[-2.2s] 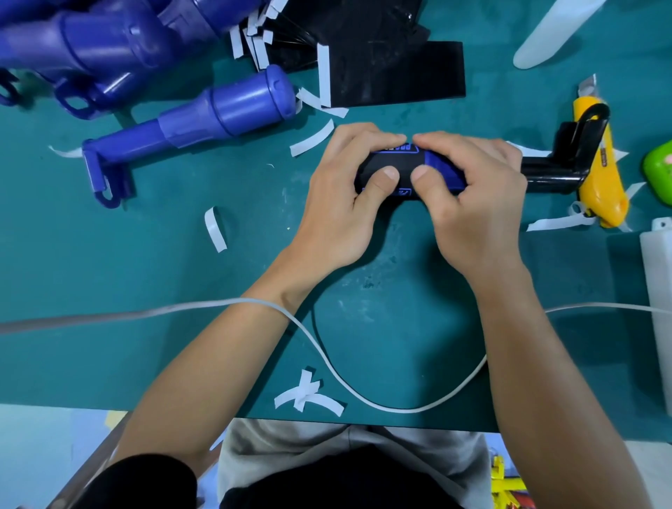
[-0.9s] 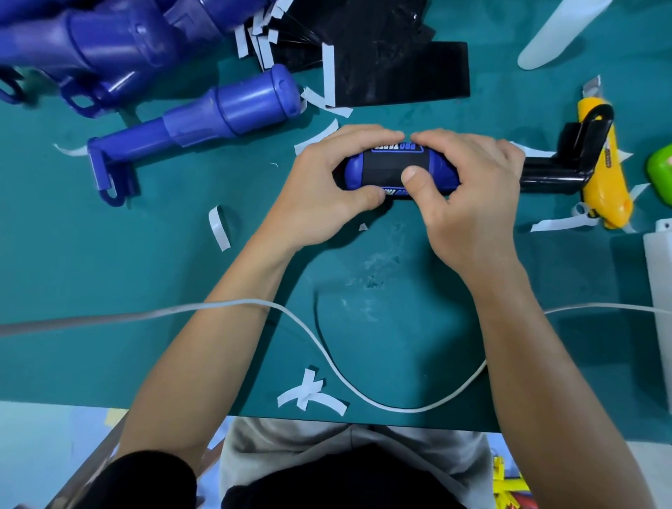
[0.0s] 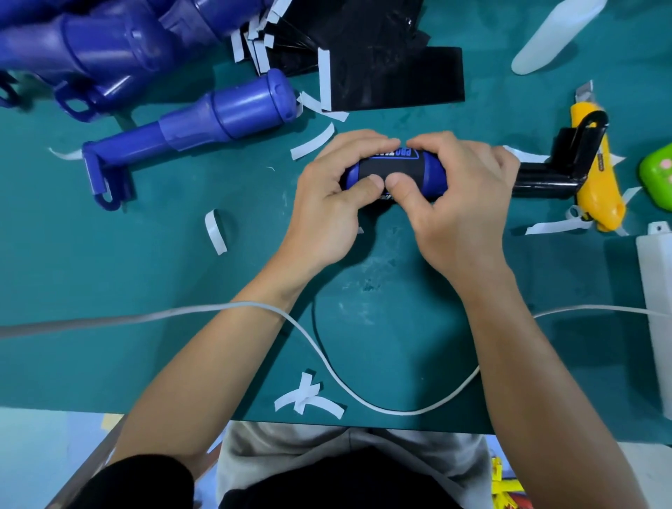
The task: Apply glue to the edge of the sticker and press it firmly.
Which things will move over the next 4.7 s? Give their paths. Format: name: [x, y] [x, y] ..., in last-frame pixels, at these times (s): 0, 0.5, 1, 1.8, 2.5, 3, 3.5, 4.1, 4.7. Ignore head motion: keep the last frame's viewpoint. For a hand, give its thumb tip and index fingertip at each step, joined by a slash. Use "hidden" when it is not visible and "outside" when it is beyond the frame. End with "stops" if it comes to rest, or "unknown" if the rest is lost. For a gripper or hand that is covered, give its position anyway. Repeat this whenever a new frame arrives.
blue air pump with label and black handle: [470, 176] [468, 178] [470, 176] [461, 174] [441, 172] [441, 172] [440, 173] [436, 173] [424, 175]
left hand: [372, 189]/[395, 147] [377, 172]/[387, 150] [380, 164]/[383, 144] [363, 147]/[373, 129] [341, 140]/[359, 130] [354, 144]/[360, 127] [356, 143]/[361, 121] [368, 166]/[371, 144] [356, 145]/[355, 131]
right hand: [395, 171]/[412, 150] [417, 159]/[413, 147] [419, 160]/[413, 141] [440, 164]/[423, 135] [447, 156]/[432, 158] [446, 156]/[431, 157] [422, 173]/[429, 152] [414, 189]/[428, 154] [407, 182]/[423, 151]

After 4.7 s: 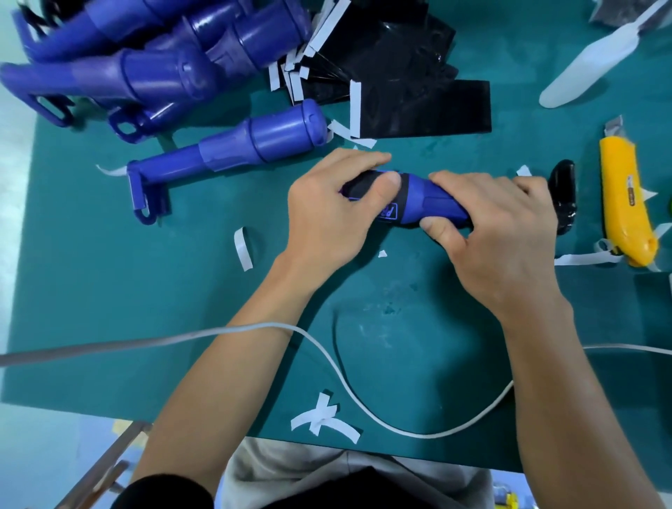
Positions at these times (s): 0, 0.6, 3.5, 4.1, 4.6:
blue air pump with label and black handle: [449, 203] [444, 206] outside outside hidden
left hand: [384, 171]/[383, 157] [343, 158]/[362, 159] outside outside [386, 178]/[389, 172]
right hand: [432, 208]/[449, 178] [428, 226]/[448, 172] outside outside [432, 167]/[415, 144]

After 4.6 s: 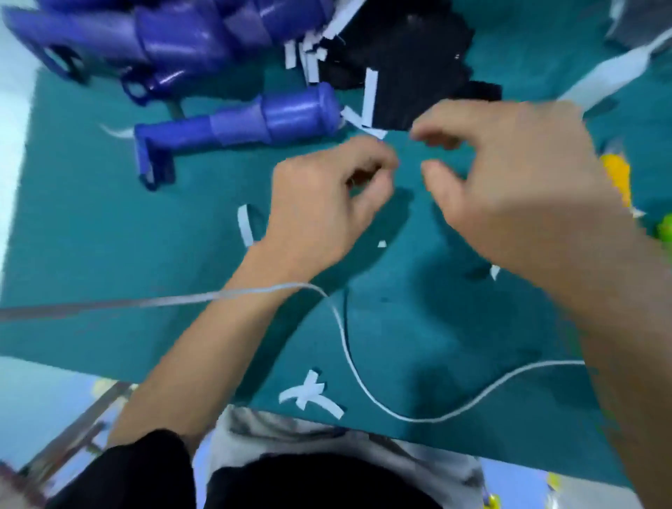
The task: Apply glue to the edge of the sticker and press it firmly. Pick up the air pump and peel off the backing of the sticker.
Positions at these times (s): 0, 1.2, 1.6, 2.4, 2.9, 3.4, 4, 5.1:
plain blue air pump: [237, 125] [521, 195] [453, 188] [451, 176] [453, 183] [468, 150] stops
black rectangular sticker: [428, 101] [428, 101] [428, 101] [416, 92] [412, 233] [388, 260] [396, 240] [381, 278]
white sticker backing strip: [370, 98] [370, 98] [370, 98] [369, 76] [407, 159] [391, 196] [402, 176] [376, 214]
left hand: [381, 171]/[384, 165] [384, 245]/[403, 183] [351, 220]/[375, 168] [361, 180]/[353, 137] [366, 180]/[363, 139] [372, 190]/[370, 194] [366, 180]/[372, 162] [372, 209]/[370, 219]
right hand: [424, 164]/[411, 140] [449, 214]/[450, 190] [450, 232]/[442, 245] [421, 121]/[428, 78] [391, 222]/[384, 232] [400, 214]/[411, 223] [417, 191]/[417, 201] [393, 225]/[391, 245]

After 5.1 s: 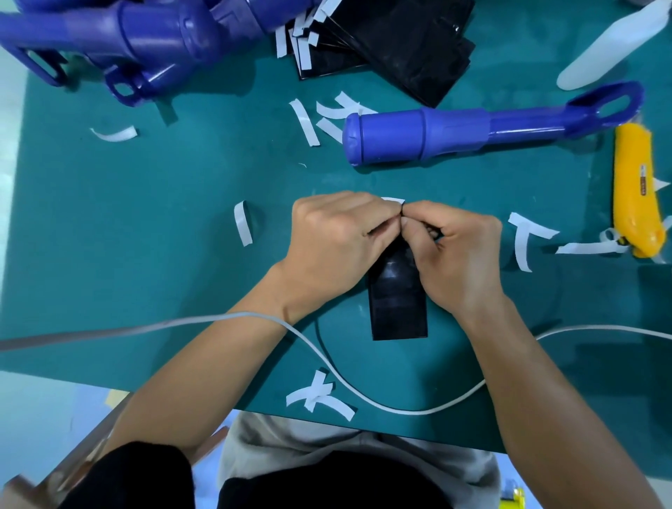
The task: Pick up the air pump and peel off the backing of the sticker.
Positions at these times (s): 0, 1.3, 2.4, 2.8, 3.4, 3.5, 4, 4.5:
white sticker backing strip: [392, 200] [399, 201] [399, 197] [397, 200] [398, 195] [399, 195] [408, 203] [406, 204]
left hand: [386, 197]/[384, 208] [378, 200]/[387, 201] [388, 200]/[394, 198] [382, 205]/[385, 210] [381, 202]/[384, 207] [380, 202]/[384, 208] [386, 203]/[389, 212] [391, 208]/[395, 207]
right hand: [409, 213]/[407, 235] [405, 210]/[397, 216] [409, 206]/[401, 213] [407, 209]/[396, 210] [403, 205]/[391, 201] [403, 205]/[392, 203] [411, 201]/[408, 224] [411, 208]/[398, 218]

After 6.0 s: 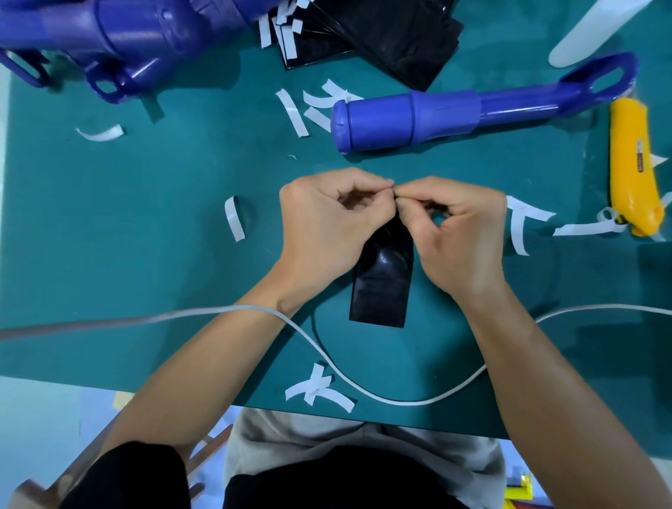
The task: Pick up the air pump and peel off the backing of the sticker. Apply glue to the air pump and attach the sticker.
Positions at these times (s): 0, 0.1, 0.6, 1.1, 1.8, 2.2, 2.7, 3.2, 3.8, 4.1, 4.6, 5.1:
plain blue air pump: [481, 109] [481, 109] [481, 109] [481, 109] [481, 109] [481, 109] [481, 109] [479, 117] [469, 133] [465, 135] [467, 132] [474, 119]
white sticker backing strip: hidden hidden [392, 188] [388, 187] [384, 188] [274, 126] [285, 98] stops
translucent white glue bottle: [591, 32] [591, 32] [591, 32] [591, 32] [591, 32] [591, 32] [591, 32] [591, 32] [490, 86] [498, 78] [509, 98] [551, 89]
left hand: [381, 190]/[393, 179] [381, 191]/[394, 180] [389, 188]/[395, 171] [378, 192]/[393, 159] [374, 194]/[388, 159] [262, 132]/[281, 111] [346, 162]/[326, 91] [351, 167]/[348, 113] [367, 163]/[360, 112] [372, 166]/[361, 116] [369, 175]/[351, 110] [359, 130]/[345, 130]
right hand: [403, 196]/[390, 201] [402, 196]/[390, 200] [403, 191]/[390, 188] [402, 191]/[391, 185] [407, 183]/[398, 194] [423, 182]/[410, 191] [552, 142]/[531, 131] [634, 52]/outside [487, 92]/[505, 63] [470, 107]/[517, 51] [490, 103]/[512, 55] [550, 95]/[522, 79]

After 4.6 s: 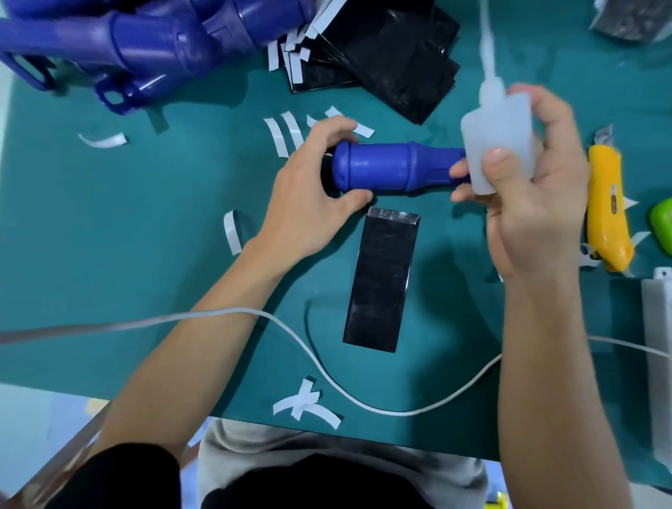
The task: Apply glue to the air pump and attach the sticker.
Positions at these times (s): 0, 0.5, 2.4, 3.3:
plain blue air pump: [459, 167] [466, 156] [472, 184] [471, 183]
translucent white glue bottle: [498, 143] [535, 137] [474, 120] [472, 122]
left hand: [366, 198]/[352, 137] [358, 158]/[345, 154] [375, 197]/[364, 155] [374, 196]/[365, 154]
right hand: [481, 146]/[503, 104] [534, 142]/[511, 125] [407, 115]/[422, 119] [418, 116]/[442, 112]

